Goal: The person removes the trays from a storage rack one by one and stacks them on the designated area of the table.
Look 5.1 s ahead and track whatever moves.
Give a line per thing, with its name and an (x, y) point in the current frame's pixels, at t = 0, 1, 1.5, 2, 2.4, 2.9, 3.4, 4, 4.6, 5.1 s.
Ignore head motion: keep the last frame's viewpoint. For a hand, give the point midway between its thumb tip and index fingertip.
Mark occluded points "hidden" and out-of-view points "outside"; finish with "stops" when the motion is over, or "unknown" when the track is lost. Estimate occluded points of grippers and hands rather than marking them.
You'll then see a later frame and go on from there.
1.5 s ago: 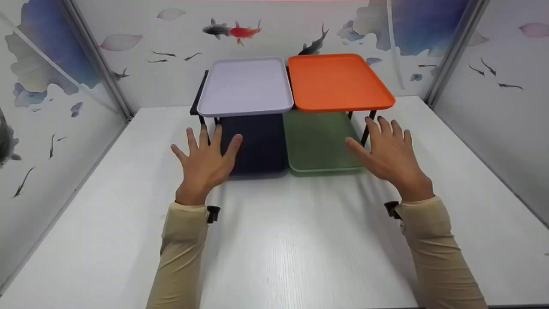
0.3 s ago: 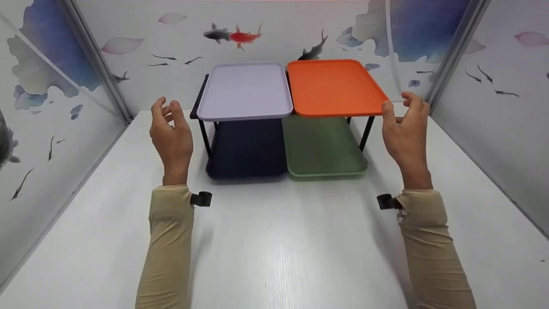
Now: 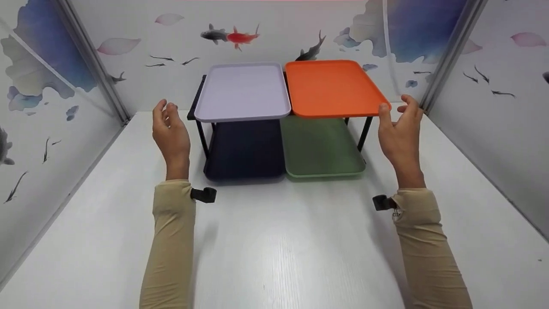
orange tray: (334, 88) (334, 88) (334, 87) (335, 88) (339, 88) (340, 88) (341, 90) (340, 90) (341, 98) (341, 99)
left hand: (175, 104) (197, 108) (200, 109) stops
right hand: (395, 102) (385, 102) (388, 101) (389, 105) (395, 102) (400, 102) (406, 102) (409, 103) (409, 108) (413, 110)

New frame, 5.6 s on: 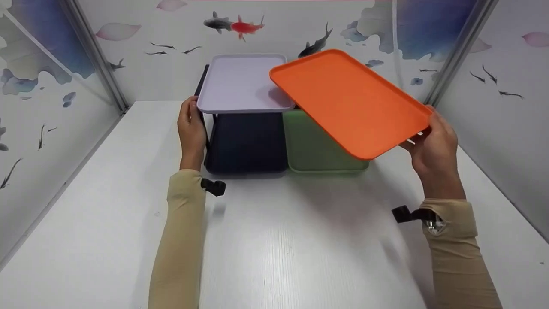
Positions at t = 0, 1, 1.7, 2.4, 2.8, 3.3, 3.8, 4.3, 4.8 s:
orange tray: (347, 100) (348, 118) (343, 129) (337, 135) (332, 139) (326, 144) (324, 149) (321, 152) (320, 155)
right hand: (423, 108) (431, 116) (424, 123) (415, 125) (413, 125) (411, 126) (408, 127) (404, 128) (403, 128)

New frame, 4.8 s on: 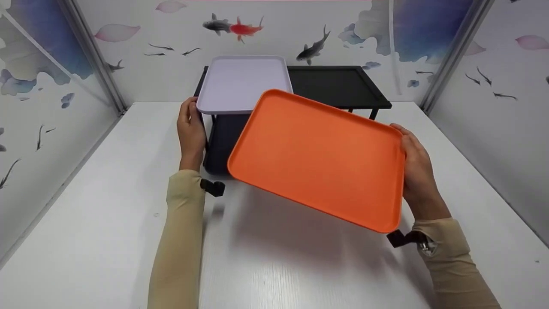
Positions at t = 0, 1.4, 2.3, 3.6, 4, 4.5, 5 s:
orange tray: (318, 155) (313, 172) (313, 178) (310, 185) (309, 188) (306, 193) (303, 197)
right hand: (400, 129) (388, 134) (383, 137) (375, 142) (372, 144) (368, 147) (363, 150)

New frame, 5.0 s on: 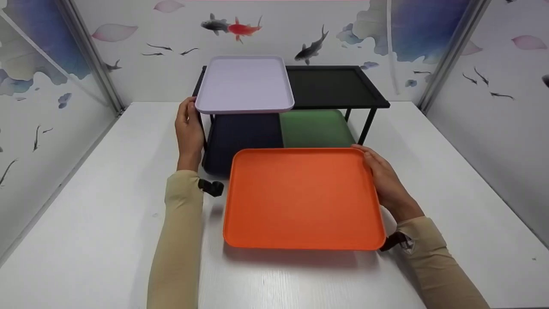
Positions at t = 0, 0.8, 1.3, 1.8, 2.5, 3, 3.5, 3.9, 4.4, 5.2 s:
orange tray: (302, 197) (300, 202) (298, 205) (296, 207) (294, 214) (293, 216) stops
right hand: (362, 149) (357, 152) (354, 155) (351, 158) (347, 167) (345, 172) stops

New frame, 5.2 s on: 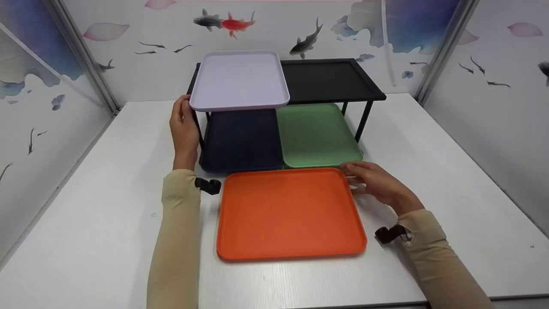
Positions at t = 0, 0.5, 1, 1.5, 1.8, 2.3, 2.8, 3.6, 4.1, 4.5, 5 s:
lavender tray: (240, 79) (240, 79) (240, 79) (240, 79) (240, 79) (240, 79) (241, 80) (250, 82) (256, 87) (265, 88) (283, 89)
right hand: (346, 168) (355, 158) (349, 124) (321, 97) (305, 92) (294, 92) (289, 94) (299, 99) (311, 103) (325, 107) (347, 110)

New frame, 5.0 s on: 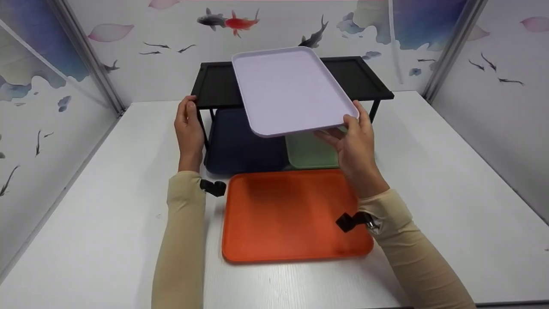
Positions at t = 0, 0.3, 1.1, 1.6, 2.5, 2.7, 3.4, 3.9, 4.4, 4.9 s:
lavender tray: (288, 89) (301, 93) (317, 101) (329, 118) (330, 138) (329, 139) (329, 150) (326, 153) (322, 158) (318, 162)
right hand: (354, 110) (369, 111) (393, 113) (409, 121) (411, 129) (410, 130) (409, 136) (404, 136) (400, 138) (396, 140)

